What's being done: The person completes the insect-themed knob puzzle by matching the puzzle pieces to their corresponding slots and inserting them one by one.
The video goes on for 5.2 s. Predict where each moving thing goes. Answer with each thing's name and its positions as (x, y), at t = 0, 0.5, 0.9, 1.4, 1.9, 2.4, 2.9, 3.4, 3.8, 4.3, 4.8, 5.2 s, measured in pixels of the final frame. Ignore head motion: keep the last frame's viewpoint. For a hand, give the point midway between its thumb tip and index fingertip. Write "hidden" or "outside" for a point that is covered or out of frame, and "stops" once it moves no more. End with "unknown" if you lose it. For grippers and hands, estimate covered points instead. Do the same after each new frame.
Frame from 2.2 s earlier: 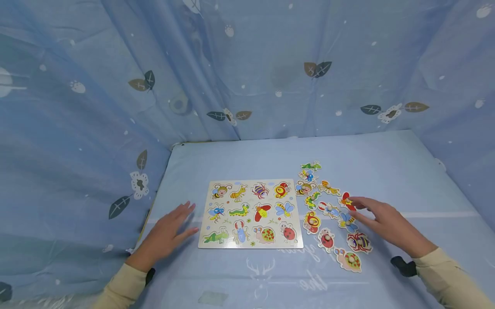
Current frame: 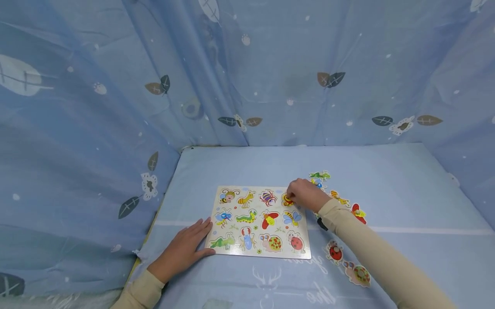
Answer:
green grasshopper puzzle piece: (319, 175) (319, 175) (316, 174) (317, 175) (313, 163) (256, 195) (217, 241) (215, 242) (216, 243) (221, 243) stops
right hand: (287, 200) (289, 196) (313, 176) (317, 176) (314, 165) (257, 198) (219, 240) (218, 245) (217, 245) (246, 222) (306, 202) (307, 203)

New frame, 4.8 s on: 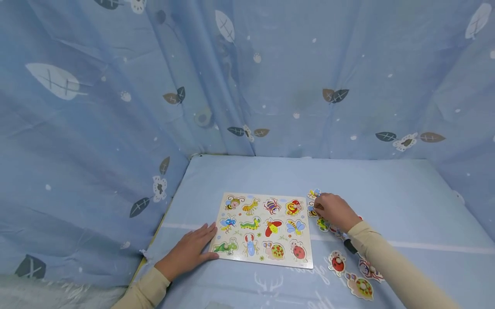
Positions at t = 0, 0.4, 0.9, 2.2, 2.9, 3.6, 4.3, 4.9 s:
bee puzzle piece: (314, 209) (314, 209) (302, 202) (230, 203) (234, 202) stops
small blue fly puzzle piece: (316, 193) (316, 193) (316, 193) (316, 193) (316, 193) (318, 195) (312, 192) (244, 212)
right hand: (311, 211) (312, 212) (300, 204) (228, 203) (240, 202) (316, 195) (311, 194) (239, 216)

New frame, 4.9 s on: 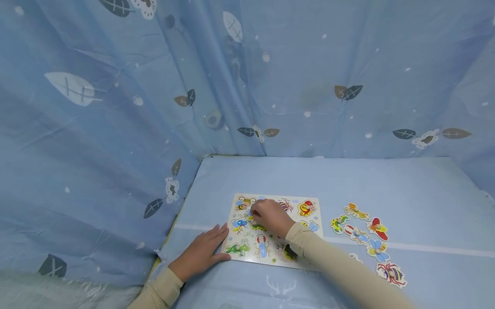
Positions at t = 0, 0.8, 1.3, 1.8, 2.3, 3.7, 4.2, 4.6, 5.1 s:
small blue fly puzzle piece: (254, 213) (237, 226) stops
orange ant puzzle piece: (357, 212) (357, 212) (357, 212) (357, 212) (357, 209) (266, 208) (259, 208) stops
right hand: (250, 216) (234, 226) (235, 227) (272, 210) (351, 210) (269, 208) (256, 209) (256, 209) (278, 209)

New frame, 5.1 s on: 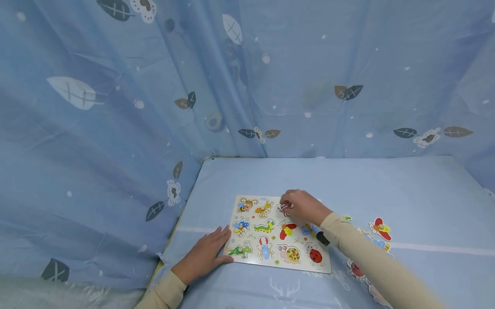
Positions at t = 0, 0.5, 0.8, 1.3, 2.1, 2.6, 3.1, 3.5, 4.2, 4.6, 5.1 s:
green caterpillar puzzle piece: (346, 219) (340, 225) (340, 225) (325, 212) (260, 227) stops
blue stag beetle puzzle piece: (359, 233) (359, 233) (359, 233) (359, 233) (359, 233) (359, 233) (359, 233) (359, 233) (358, 232) (334, 231) (269, 248)
right hand: (280, 210) (338, 225) (339, 225) (322, 217) (261, 231) (263, 231) (260, 231) (303, 229) (355, 237) (330, 236) (270, 248)

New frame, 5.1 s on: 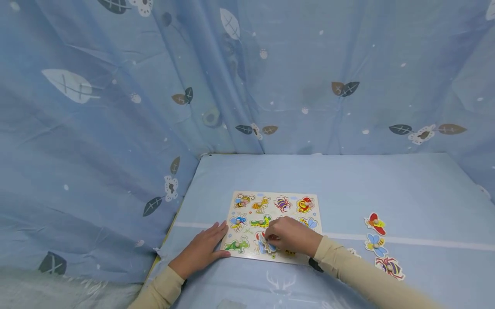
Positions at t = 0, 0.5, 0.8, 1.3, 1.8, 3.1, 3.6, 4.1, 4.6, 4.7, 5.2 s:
red-winged firefly puzzle piece: (376, 223) (376, 223) (376, 223) (376, 223) hidden (337, 220) (283, 226) stops
right hand: (267, 243) (256, 246) (256, 247) (259, 245) (340, 222) (336, 221) (283, 225) (280, 226) (277, 226) (278, 226) (329, 224)

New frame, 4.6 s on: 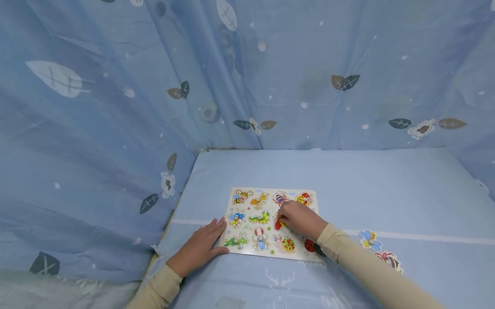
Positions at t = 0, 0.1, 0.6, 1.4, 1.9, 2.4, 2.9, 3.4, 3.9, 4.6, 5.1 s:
red ladybug puzzle piece: (352, 256) (352, 256) (352, 256) (350, 260) (317, 243) (310, 243) stops
blue-winged dragonfly puzzle piece: (370, 239) (370, 239) (370, 239) (370, 239) (370, 239) (370, 239) (370, 239) (369, 238) (369, 240) (318, 221) (306, 221)
right hand: (277, 223) (277, 223) (329, 221) (350, 262) (316, 246) (307, 245) (306, 245) (361, 242) (367, 245) (314, 222) (304, 223)

